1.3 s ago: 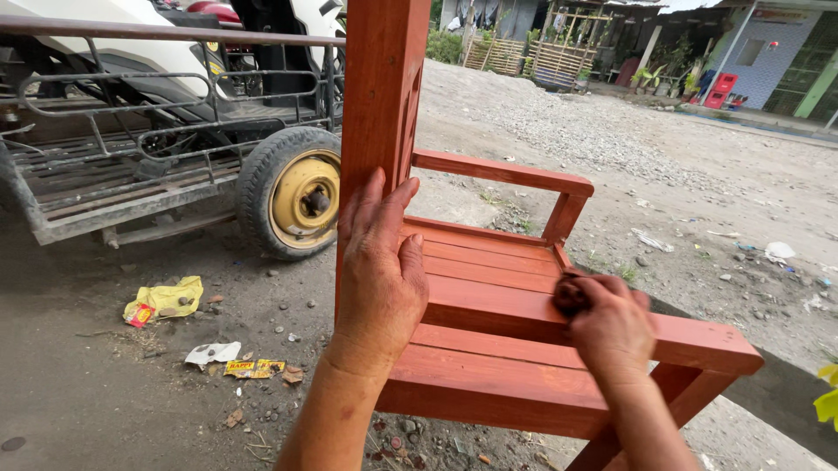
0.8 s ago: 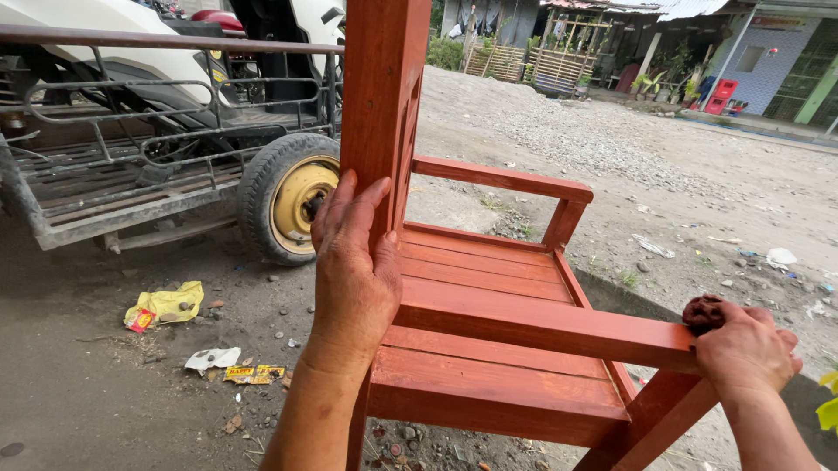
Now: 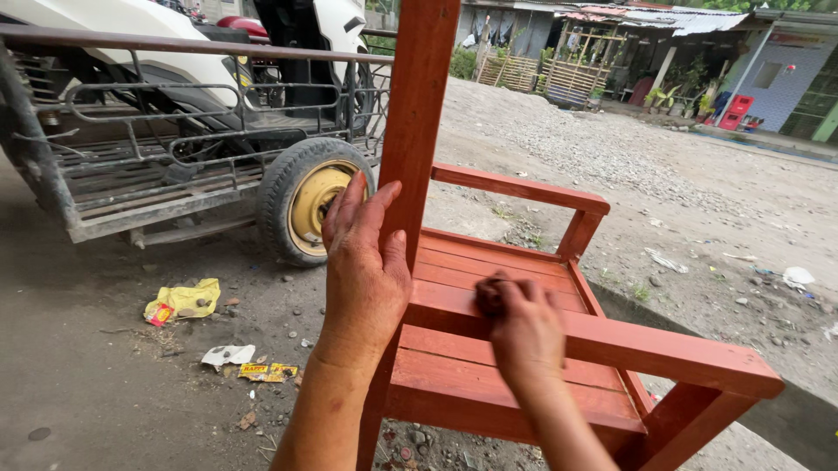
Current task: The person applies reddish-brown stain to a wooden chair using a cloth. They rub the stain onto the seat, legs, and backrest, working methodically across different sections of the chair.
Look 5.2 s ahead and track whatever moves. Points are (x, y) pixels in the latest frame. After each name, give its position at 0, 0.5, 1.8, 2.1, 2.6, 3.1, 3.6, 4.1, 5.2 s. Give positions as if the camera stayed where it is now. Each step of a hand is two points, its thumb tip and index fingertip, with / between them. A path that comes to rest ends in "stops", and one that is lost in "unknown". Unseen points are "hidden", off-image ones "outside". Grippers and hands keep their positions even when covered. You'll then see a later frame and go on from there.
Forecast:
reddish-brown stained cloth: (490, 296) (439, 249) (427, 250) (505, 290) (515, 283) (497, 272) (460, 316) (617, 345) (648, 346)
left hand: (400, 235)/(394, 184) (357, 233)/(347, 182) (413, 252)/(412, 210) (509, 354)/(503, 239) (541, 316)/(519, 232) (473, 282)/(489, 224) (469, 260)/(493, 222) (469, 248)/(491, 221) (443, 235)/(466, 210)
right hand: (501, 308)/(499, 277) (455, 236)/(448, 214) (442, 265)/(435, 238) (527, 281)/(519, 255) (565, 288)/(520, 269) (492, 290)/(506, 246) (442, 338)/(441, 310) (600, 362)/(609, 334) (634, 375)/(642, 339)

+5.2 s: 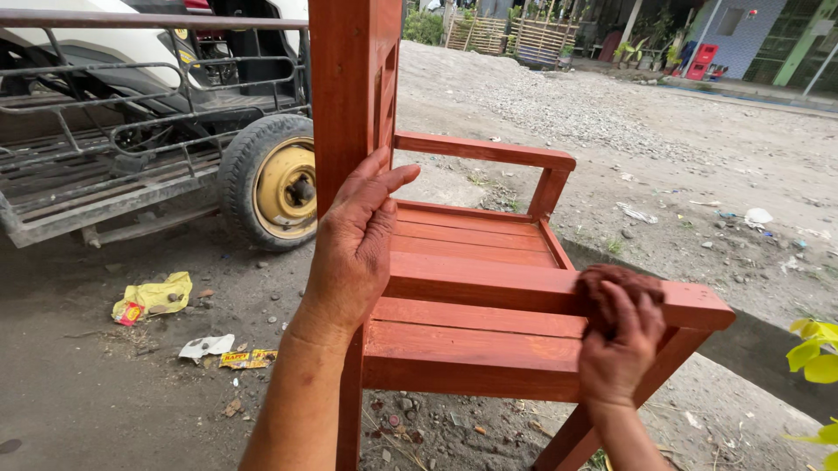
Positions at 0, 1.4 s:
reddish-brown stained cloth: (613, 293) (509, 348)
right hand: (602, 322)/(607, 286) (541, 390)/(527, 346)

